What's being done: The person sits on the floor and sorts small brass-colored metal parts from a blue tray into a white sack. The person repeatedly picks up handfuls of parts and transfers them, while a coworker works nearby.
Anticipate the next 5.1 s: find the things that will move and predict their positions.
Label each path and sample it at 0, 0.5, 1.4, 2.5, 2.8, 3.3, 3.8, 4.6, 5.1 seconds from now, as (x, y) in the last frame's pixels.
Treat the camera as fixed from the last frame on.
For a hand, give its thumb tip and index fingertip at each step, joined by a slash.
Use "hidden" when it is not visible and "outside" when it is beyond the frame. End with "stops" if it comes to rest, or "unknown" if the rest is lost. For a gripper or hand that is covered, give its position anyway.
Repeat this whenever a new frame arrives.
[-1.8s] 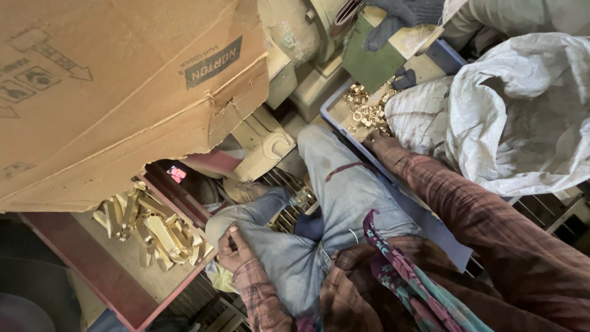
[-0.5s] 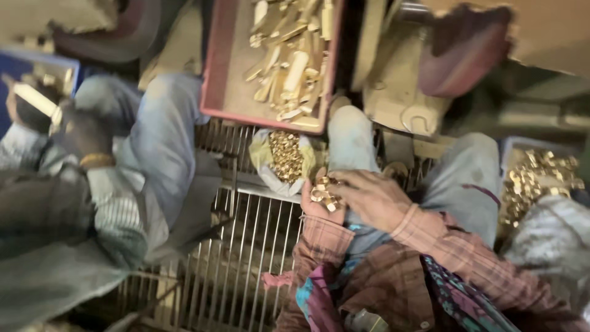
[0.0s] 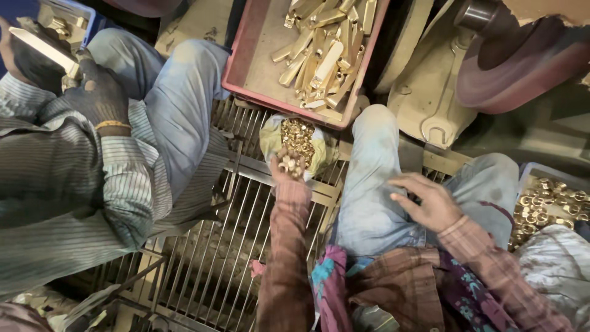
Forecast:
handful of brass nuts: hidden hidden hidden hidden hidden hidden hidden (534, 221) (444, 188)
left hand: (271, 159)/(285, 151) (291, 169)/(302, 168) (380, 142)/(378, 140) (385, 142)/(381, 142) (384, 143)/(380, 143) (389, 142)/(385, 141) (381, 140)/(377, 140) (385, 142)/(381, 140) (378, 163)/(404, 161)
right hand: (392, 198)/(389, 181) (471, 207)/(474, 194) (500, 207)/(519, 195) (496, 210)/(498, 195) (497, 206)/(498, 193) (508, 212)/(513, 202) (502, 216)/(502, 202) (525, 217)/(531, 213) (429, 198)/(435, 176)

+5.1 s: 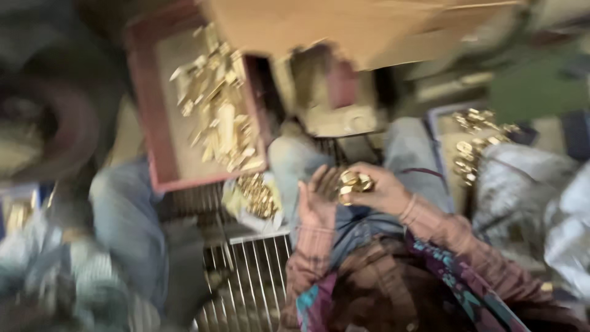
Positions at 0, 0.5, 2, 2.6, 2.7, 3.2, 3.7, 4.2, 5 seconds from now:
handful of brass nuts: (353, 184) (266, 254) hidden hidden hidden hidden hidden hidden hidden
left hand: (299, 185)/(323, 171) (256, 252)/(262, 236) (309, 163)/(308, 157) (312, 161)/(311, 158) (315, 160)/(314, 158) (316, 160)/(315, 158) stops
right hand: (345, 199)/(342, 177) (271, 267)/(255, 257) (491, 175)/(493, 163) (466, 166)/(469, 155) (466, 158)/(466, 154) (450, 174)/(447, 161) (491, 137)/(513, 127) (510, 133)/(504, 131) (469, 140)/(471, 130)

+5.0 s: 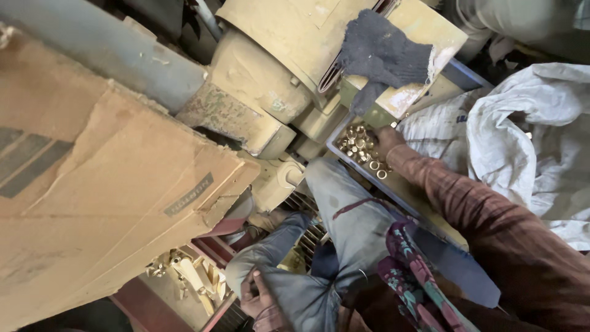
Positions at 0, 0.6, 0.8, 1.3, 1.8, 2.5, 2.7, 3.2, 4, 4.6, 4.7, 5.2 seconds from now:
left hand: (256, 273)/(255, 270) (257, 275)/(254, 270) (256, 276)/(254, 271) (256, 280)/(252, 274) (254, 281)/(251, 275) (254, 285)/(250, 278) (252, 286)/(249, 279) (253, 285)/(250, 278) (254, 282)/(251, 276) (253, 284)/(250, 278) stops
right hand: (372, 139)/(367, 128) (406, 103)/(411, 95) (400, 122)/(409, 115) (395, 131)/(397, 124) (386, 155)/(385, 141) (393, 184)/(387, 172) (397, 187)/(388, 166) (392, 181)/(403, 171) (380, 167)/(383, 151) (372, 170)/(376, 160) (373, 168)/(375, 160) (385, 182)/(385, 172)

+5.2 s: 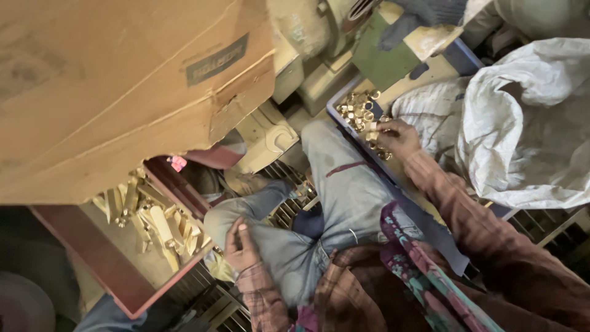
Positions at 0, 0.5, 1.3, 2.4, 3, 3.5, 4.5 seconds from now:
handful of brass nuts: (378, 133) (272, 233) (241, 278) hidden hidden hidden hidden
left hand: (243, 225)/(240, 219) (263, 236)/(277, 223) (221, 277)/(230, 272) (223, 238)/(223, 233) (230, 230)/(230, 228) stops
right hand: (377, 138)/(378, 129) (282, 262)/(269, 258) (290, 249)/(277, 238) (382, 152)/(373, 129) (373, 143)/(363, 137) (374, 144)/(368, 123) (378, 148)/(368, 143)

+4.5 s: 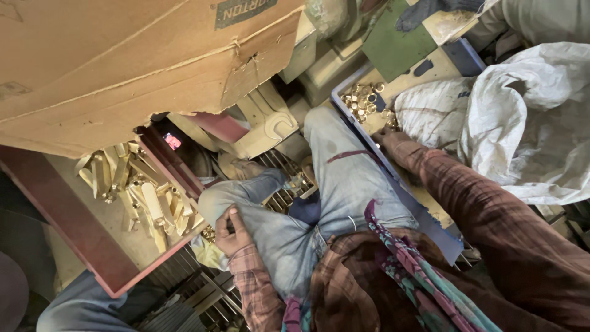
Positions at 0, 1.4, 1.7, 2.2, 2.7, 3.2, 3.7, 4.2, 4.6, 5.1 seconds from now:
left hand: (233, 210)/(233, 207) (218, 272)/(224, 266) (213, 279)/(226, 268) (208, 242)/(211, 233) (243, 207)/(241, 204) stops
right hand: (382, 144)/(372, 138) (273, 200)/(271, 200) (329, 153)/(325, 153) (397, 145)/(392, 136) (393, 151)/(391, 146) (383, 128)/(384, 120) (382, 129)/(377, 122) (374, 141)/(364, 130) (367, 121)/(366, 115) (372, 132)/(366, 124)

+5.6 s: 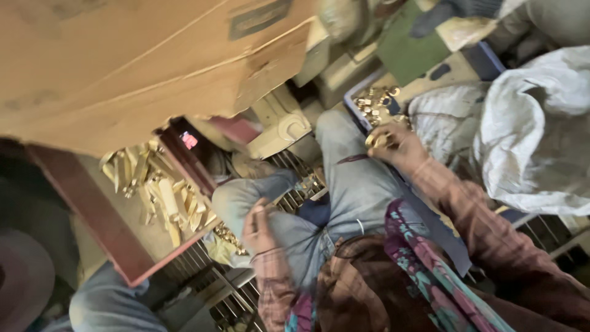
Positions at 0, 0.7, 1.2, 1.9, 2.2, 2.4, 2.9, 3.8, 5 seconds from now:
handful of brass nuts: (380, 141) (245, 279) hidden hidden hidden hidden hidden hidden hidden
left hand: (261, 210)/(262, 203) (227, 282)/(233, 269) (229, 266)/(233, 261) (244, 214)/(244, 208) (248, 207)/(248, 204) stops
right hand: (372, 155)/(374, 138) (268, 258)/(251, 243) (313, 220)/(301, 208) (410, 133)/(406, 127) (409, 135)/(408, 132) (409, 135)/(406, 130) (405, 123)/(409, 110) (405, 127)/(404, 113) (405, 141)/(402, 133)

